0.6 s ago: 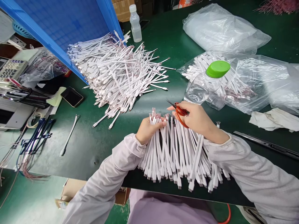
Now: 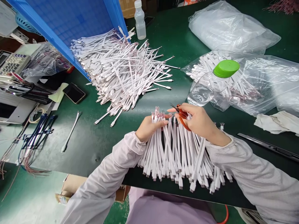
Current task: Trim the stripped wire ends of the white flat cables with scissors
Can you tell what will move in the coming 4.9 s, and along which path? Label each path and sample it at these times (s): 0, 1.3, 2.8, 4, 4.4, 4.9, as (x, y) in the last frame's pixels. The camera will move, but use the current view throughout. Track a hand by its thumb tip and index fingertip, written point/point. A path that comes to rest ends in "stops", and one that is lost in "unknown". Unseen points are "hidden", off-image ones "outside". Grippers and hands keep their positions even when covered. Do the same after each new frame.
orange-handled scissors: (181, 113) (178, 117) (184, 111) (183, 115) (171, 129) (169, 128)
left hand: (171, 122)/(169, 119) (170, 117)/(166, 117) (171, 117)/(167, 120) (167, 115)/(165, 115) (164, 114)/(163, 112) (164, 114)/(162, 112)
right hand: (176, 115)/(175, 119) (177, 120)/(170, 118) (171, 115)/(170, 116) (173, 114)/(173, 123) (159, 133)/(169, 141) (158, 133)/(169, 140)

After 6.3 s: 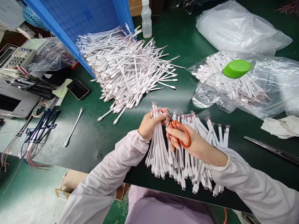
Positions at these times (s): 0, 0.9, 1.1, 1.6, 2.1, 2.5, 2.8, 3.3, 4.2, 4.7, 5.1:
orange-handled scissors: (175, 128) (181, 117) (184, 114) (181, 114) (191, 119) (191, 121) (191, 121) (192, 121) (186, 114) (184, 116) (185, 112)
bunch of white flat cables: (158, 140) (159, 144) (159, 144) (160, 144) (158, 144) (158, 143) (158, 143) (158, 144) (158, 145) stops
left hand: (170, 113)/(168, 111) (177, 120)/(173, 121) (177, 120)/(172, 121) (179, 122)/(175, 122) (175, 115)/(172, 116) (174, 115)/(171, 116) (175, 115)/(171, 117) (175, 116)/(171, 118) (173, 118)/(167, 118) (173, 118)/(168, 119) (171, 120)/(174, 119)
right hand: (165, 130)/(170, 138) (178, 119)/(172, 116) (181, 117)/(176, 116) (173, 118)/(174, 115) (184, 121)/(195, 123) (187, 123)/(200, 125) (187, 124)/(200, 127) (188, 125)/(201, 129) (181, 118)/(174, 114) (179, 118)/(176, 119) (180, 115)/(174, 110)

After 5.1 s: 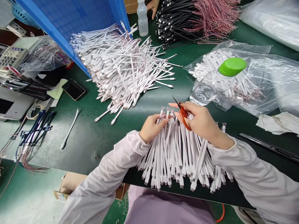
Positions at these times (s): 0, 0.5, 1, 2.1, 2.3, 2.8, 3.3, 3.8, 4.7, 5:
orange-handled scissors: (182, 111) (180, 112) (184, 111) (167, 139) (169, 139) (183, 114) (181, 117) (180, 116) (181, 114) (182, 115)
bunch of white flat cables: (156, 146) (157, 146) (156, 146) (123, 116) (125, 116) (155, 134) (155, 136) (156, 137) stops
left hand: (169, 119)/(172, 118) (170, 120)/(173, 119) (172, 122)/(168, 117) (134, 110)/(138, 109) (132, 107)/(136, 106) (167, 117)/(165, 117) (167, 118)/(164, 118) (167, 119)/(166, 118) (170, 120)/(168, 119) (170, 120)/(166, 120)
right hand: (177, 114)/(171, 109) (178, 115)/(174, 113) (179, 112)/(174, 110) (173, 139)/(175, 141) (172, 138)/(176, 140) (174, 114)/(170, 108) (175, 116)/(170, 116) (175, 116)/(171, 117) (179, 115)/(171, 112) (179, 115)/(172, 115)

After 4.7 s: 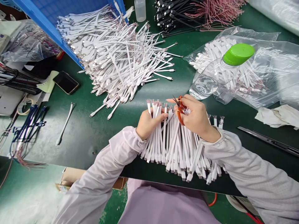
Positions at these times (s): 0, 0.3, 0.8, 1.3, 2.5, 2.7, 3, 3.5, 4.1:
orange-handled scissors: (180, 108) (181, 108) (179, 108) (178, 109) (180, 113) (175, 120) (174, 120) (173, 118) (180, 110)
left hand: (168, 114)/(166, 113) (169, 114)/(164, 114) (169, 114)/(167, 114) (168, 114)/(164, 113) (164, 110)/(161, 109) (163, 110)/(158, 112) (163, 110)/(160, 109) (165, 111)/(160, 113) (164, 111)/(161, 113)
right hand: (178, 109)/(170, 106) (177, 109)/(170, 108) (179, 110)/(171, 108) (176, 110)/(167, 107) (167, 114)/(168, 120) (163, 121)/(169, 132) (162, 122)/(169, 132) (163, 122)/(166, 129) (168, 113)/(166, 115)

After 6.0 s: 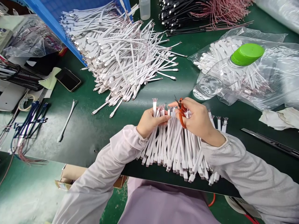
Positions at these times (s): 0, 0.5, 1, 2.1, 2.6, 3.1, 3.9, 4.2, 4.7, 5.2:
left hand: (174, 116)/(167, 115) (172, 112)/(170, 112) (170, 111)/(164, 113) (172, 111)/(170, 115) (172, 113)/(168, 114) (173, 113)/(168, 113) (171, 114)/(170, 112) (171, 113)/(167, 114) (162, 124)/(166, 115) (170, 119)/(167, 116)
right hand: (178, 111)/(173, 112) (181, 110)/(172, 105) (179, 112)/(171, 109) (173, 110)/(173, 111) (179, 111)/(174, 111) (178, 109)/(172, 105) (177, 107)/(175, 107) (176, 112)/(172, 111) (175, 109)/(183, 114) (176, 114)/(169, 112)

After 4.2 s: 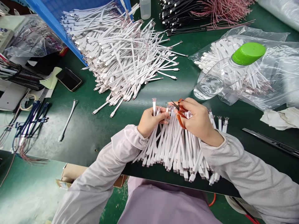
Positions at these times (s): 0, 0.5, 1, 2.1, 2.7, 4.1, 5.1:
left hand: (172, 113)/(167, 113) (163, 124)/(167, 115) (170, 119)/(168, 115) (170, 116)/(164, 112) (170, 112)/(167, 112) (169, 112)/(166, 111) (170, 109)/(166, 109)
right hand: (177, 111)/(173, 110) (176, 109)/(183, 113) (177, 113)/(170, 111) (179, 113)/(172, 114) (179, 113)/(169, 109) (180, 113)/(178, 116) (177, 114)/(169, 110)

